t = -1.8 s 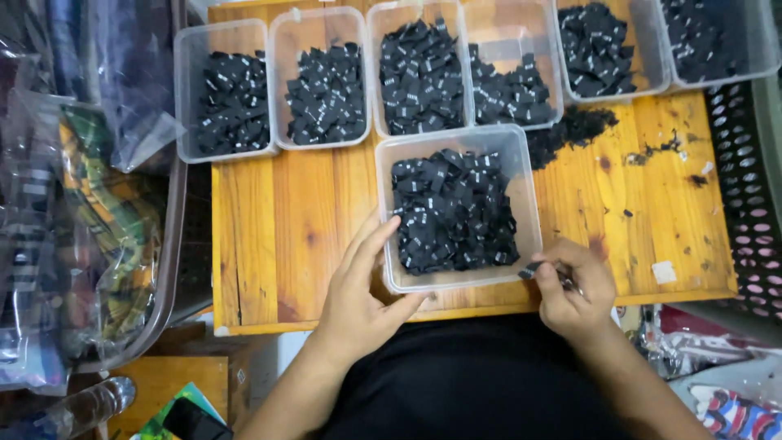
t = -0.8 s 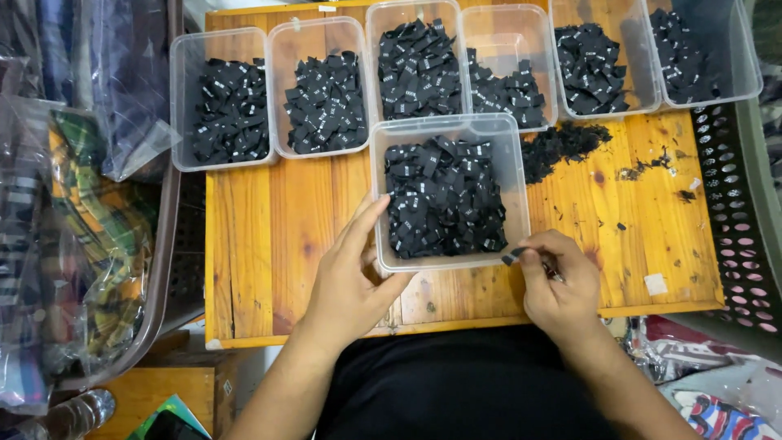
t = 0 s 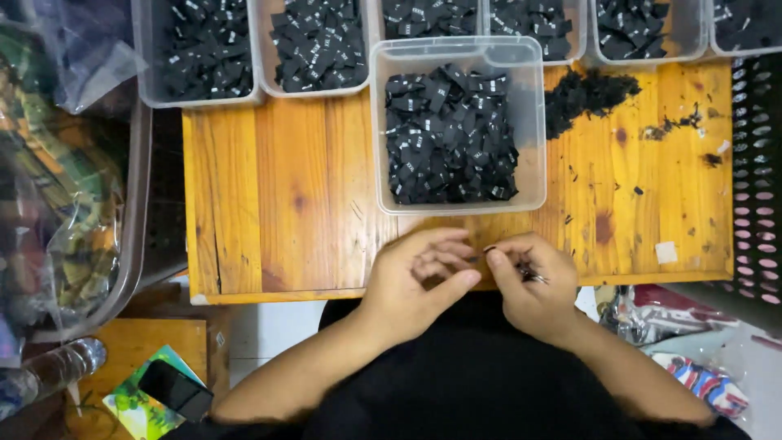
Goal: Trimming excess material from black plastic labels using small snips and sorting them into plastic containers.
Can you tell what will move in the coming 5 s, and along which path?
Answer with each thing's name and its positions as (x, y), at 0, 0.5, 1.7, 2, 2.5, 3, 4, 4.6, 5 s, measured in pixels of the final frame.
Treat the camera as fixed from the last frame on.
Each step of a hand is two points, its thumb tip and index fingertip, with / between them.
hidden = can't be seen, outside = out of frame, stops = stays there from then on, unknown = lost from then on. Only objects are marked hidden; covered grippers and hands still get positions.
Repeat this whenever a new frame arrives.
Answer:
small black thread snips: (529, 271) (516, 263) (504, 250) (496, 255) (496, 255) (490, 256) (494, 255) (538, 250) (538, 246)
small black label: (489, 248) (471, 252) (474, 235) (477, 239) (481, 239) (473, 242) (477, 241) (490, 256) (492, 249)
left hand: (477, 278)/(465, 231) (464, 254)/(467, 245) (467, 239)/(473, 233) (477, 242)/(482, 238) (478, 241)/(485, 236) (471, 243)/(476, 235) (473, 245)/(480, 237) (488, 258)/(497, 236) (485, 249)/(491, 247)
right hand: (494, 246)/(493, 248) (476, 252)/(477, 254) (506, 258)/(490, 247) (497, 262)/(483, 264) (490, 261)/(486, 266) (488, 263)/(483, 269) (488, 260)/(481, 264) (498, 255)/(500, 248) (499, 251)/(497, 245)

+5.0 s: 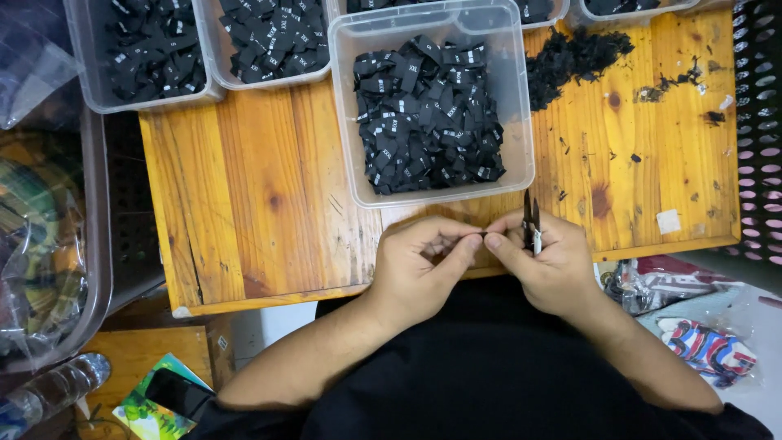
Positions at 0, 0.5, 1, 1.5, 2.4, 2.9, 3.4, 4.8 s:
small black thread snips: (532, 226) (527, 229) (506, 245) (504, 250) (496, 254) (507, 247) (497, 250) (497, 254)
small black label: (483, 233) (476, 230) (459, 233) (459, 238) (465, 243) (468, 236) (455, 227) (464, 238)
left hand: (475, 234)/(480, 232) (470, 230)/(473, 223) (456, 231)/(459, 228) (456, 237)/(457, 240) (463, 242)/(464, 248) (463, 236)/(465, 234) (451, 231)/(458, 227) (462, 240)/(468, 239)
right hand: (490, 234)/(489, 228) (491, 232)/(487, 222) (484, 243)/(485, 212) (483, 252)/(488, 225) (474, 250)/(476, 228) (490, 241)/(489, 223) (475, 250)/(480, 228) (477, 251)/(481, 233)

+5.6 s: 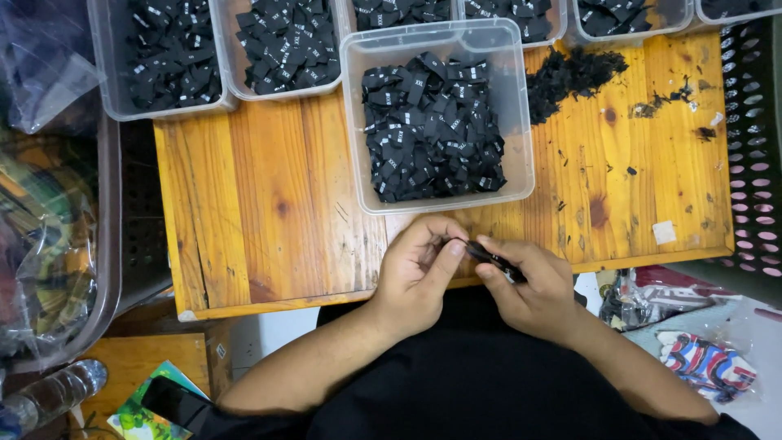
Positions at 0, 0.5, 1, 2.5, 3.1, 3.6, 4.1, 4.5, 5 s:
small black thread snips: (495, 260) (495, 260) (504, 257) (496, 259) (503, 257) (526, 241) (537, 236) (541, 247) (534, 242)
small black label: (462, 241) (462, 242) (463, 239) (466, 244) (470, 245) (479, 255) (487, 247) (474, 256) (492, 259)
left hand: (460, 243)/(467, 240) (460, 244)/(469, 239) (459, 242)/(466, 237) (464, 248)/(468, 243) (467, 245)/(471, 242) (491, 255)/(488, 228) (491, 257)/(488, 236) (486, 261)/(478, 248) (500, 266)/(496, 256)
right hand: (478, 258)/(483, 238) (475, 258)/(481, 238) (487, 252)/(491, 234) (480, 257)/(484, 238) (494, 256)/(494, 234) (494, 246)/(491, 237) (502, 241)/(491, 251) (496, 252)/(501, 244) (500, 252)/(501, 247)

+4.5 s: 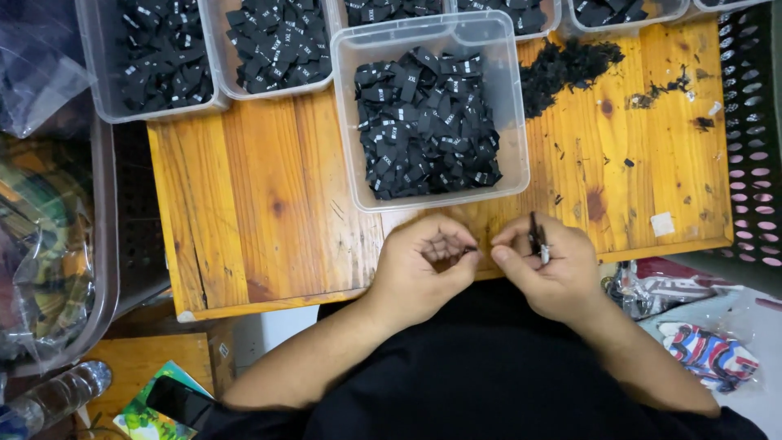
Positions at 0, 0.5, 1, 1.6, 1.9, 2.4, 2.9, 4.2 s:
small black thread snips: (538, 240) (531, 235) (525, 236) (521, 225) (520, 227) (506, 240) (495, 238) (492, 239)
small black label: (470, 249) (489, 253) (485, 243) (479, 230) (479, 231) (480, 221) (464, 218) (468, 221)
left hand: (482, 254)/(474, 242) (496, 260)/(492, 249) (481, 245)/(485, 236) (474, 235)/(477, 223) (479, 235)/(481, 221) (479, 227)/(482, 227) (462, 227)/(464, 218) (468, 228)/(474, 223)
right hand: (492, 246)/(498, 238) (497, 245)/(497, 240) (493, 238)/(490, 236) (491, 234)/(488, 225) (490, 233)/(489, 231) (508, 248)/(488, 249) (486, 247)/(484, 247) (484, 250)/(480, 248)

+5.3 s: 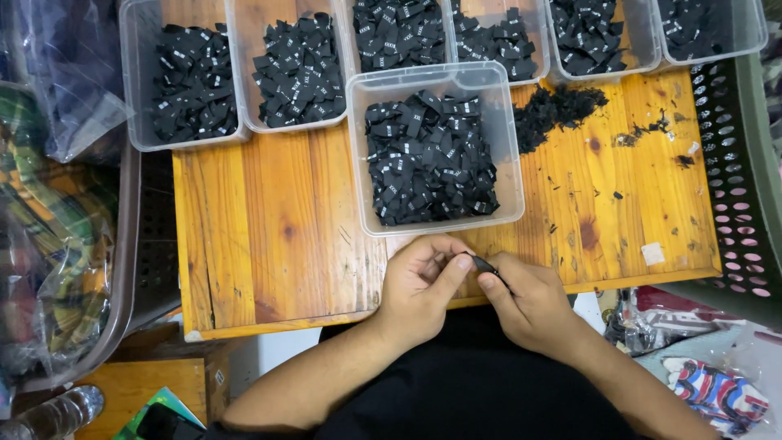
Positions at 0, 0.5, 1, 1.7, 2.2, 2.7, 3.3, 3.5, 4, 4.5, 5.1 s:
small black thread snips: (489, 269) (492, 269) (489, 271) (489, 272) (512, 254) (526, 254) (488, 265) stops
small black label: (466, 254) (468, 255) (466, 259) (469, 261) (474, 256) (490, 263) (468, 258) stops
left hand: (465, 255)/(469, 249) (467, 256)/(467, 252) (464, 258)/(468, 256) (469, 260)/(471, 260) (471, 263)/(477, 249) (485, 268)/(490, 250) (465, 258)/(469, 253) stops
right hand: (485, 271)/(482, 286) (487, 269)/(485, 285) (483, 275)/(482, 287) (485, 276)/(483, 290) (512, 257)/(490, 269) (495, 258)/(493, 259) (492, 270)/(481, 279) stops

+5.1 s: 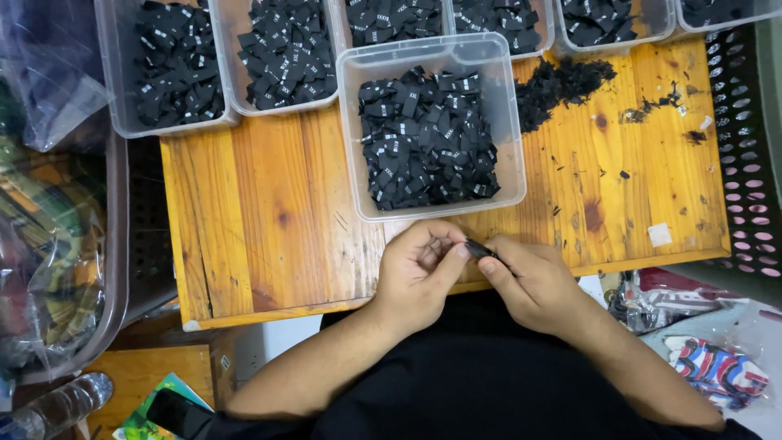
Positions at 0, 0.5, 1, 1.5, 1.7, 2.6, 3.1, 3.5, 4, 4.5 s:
small black thread snips: (483, 252) (481, 252) (481, 251) (479, 252) (479, 252) (522, 242) (510, 256) (483, 251) stops
small black label: (464, 243) (465, 245) (464, 245) (462, 246) (463, 246) (482, 250) (475, 246) (465, 243) stops
left hand: (464, 248)/(466, 242) (464, 247)/(468, 242) (462, 248)/(464, 244) (463, 249)/(465, 245) (461, 248)/(464, 246) (479, 257)/(482, 237) (468, 249)/(477, 244) (462, 243)/(468, 239) (462, 247)/(467, 245) (463, 248)/(465, 246)
right hand: (486, 256)/(477, 268) (489, 254)/(481, 273) (488, 255)/(481, 273) (485, 255)/(482, 275) (489, 254)/(485, 276) (494, 246)/(491, 246) (490, 257)/(480, 252) (487, 253)/(479, 269) stops

